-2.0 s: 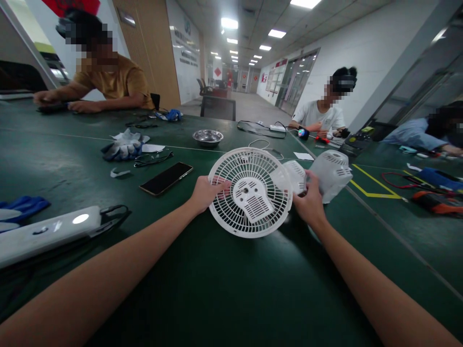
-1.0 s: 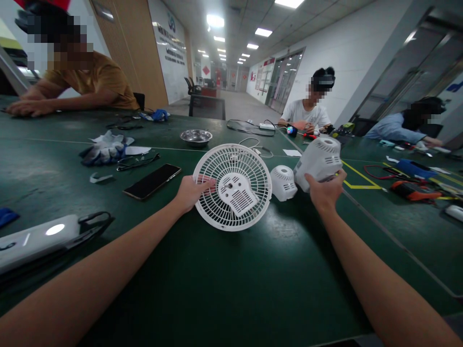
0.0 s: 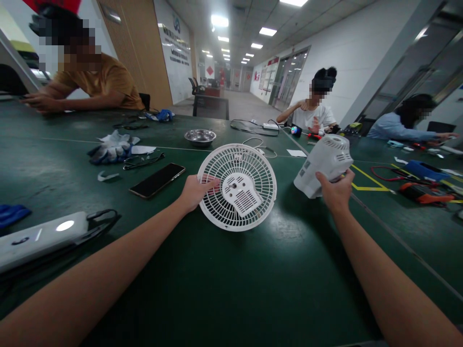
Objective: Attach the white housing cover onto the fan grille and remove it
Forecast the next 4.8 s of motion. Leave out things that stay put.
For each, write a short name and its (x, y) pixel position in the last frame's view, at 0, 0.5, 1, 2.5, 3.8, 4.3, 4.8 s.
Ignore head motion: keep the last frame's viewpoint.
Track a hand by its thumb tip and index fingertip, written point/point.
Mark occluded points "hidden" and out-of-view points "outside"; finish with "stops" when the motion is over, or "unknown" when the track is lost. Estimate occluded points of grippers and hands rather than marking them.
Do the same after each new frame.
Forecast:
right hand: (317, 174)/(342, 167) (324, 170)/(345, 160) (302, 174)/(325, 159) (273, 188)/(281, 193) (267, 200)/(272, 207) (267, 201)/(269, 206) (266, 202)/(268, 205)

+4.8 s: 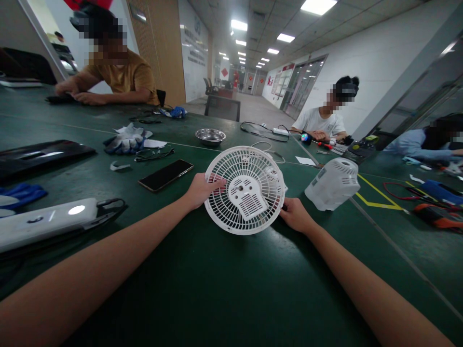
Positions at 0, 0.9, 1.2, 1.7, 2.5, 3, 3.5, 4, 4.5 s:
white round fan grille: (245, 190) (244, 190) (244, 190) (245, 190) (237, 202) (237, 204) (239, 208) (236, 224) (236, 225)
white vented housing cover: hidden hidden hidden hidden (276, 179) (278, 180) (256, 184) (257, 195) (255, 193)
left hand: (226, 181)/(224, 181) (226, 181)/(224, 181) (227, 181)/(224, 181) (226, 179)/(223, 180) (223, 176)/(230, 180) (225, 179)/(227, 180) (228, 181)/(229, 173) (244, 212)/(245, 192) (243, 210)/(245, 192)
right hand: (271, 208)/(273, 212) (272, 208)/(272, 211) (271, 208)/(271, 211) (268, 200)/(262, 204) (255, 209)/(262, 190) (277, 190)/(288, 176) (260, 203)/(275, 174) (264, 212)/(271, 178) (262, 210)/(268, 175)

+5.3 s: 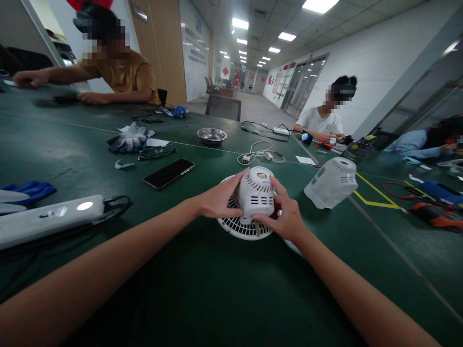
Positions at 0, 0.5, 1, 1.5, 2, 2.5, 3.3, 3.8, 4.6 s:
white round fan grille: (244, 218) (246, 217) (246, 218) (246, 217) (244, 205) (253, 190) (240, 184) stops
stack of white housing covers: (331, 183) (331, 183) (331, 183) (331, 183) (331, 183) (331, 183) (331, 183) (336, 176) (327, 170)
white vented housing cover: (257, 193) (257, 193) (257, 193) (257, 194) (263, 186) (278, 187) (300, 190) (299, 190) (303, 194)
left hand: (245, 212)/(253, 171) (247, 219)/(254, 169) (248, 215)/(254, 169) (251, 221)/(255, 170) (229, 174)/(231, 174) (234, 178)/(235, 178) (225, 178)/(222, 177) stops
right hand: (256, 215)/(268, 175) (264, 220)/(264, 179) (263, 219)/(264, 179) (258, 223)/(264, 179) (262, 206)/(279, 170) unknown

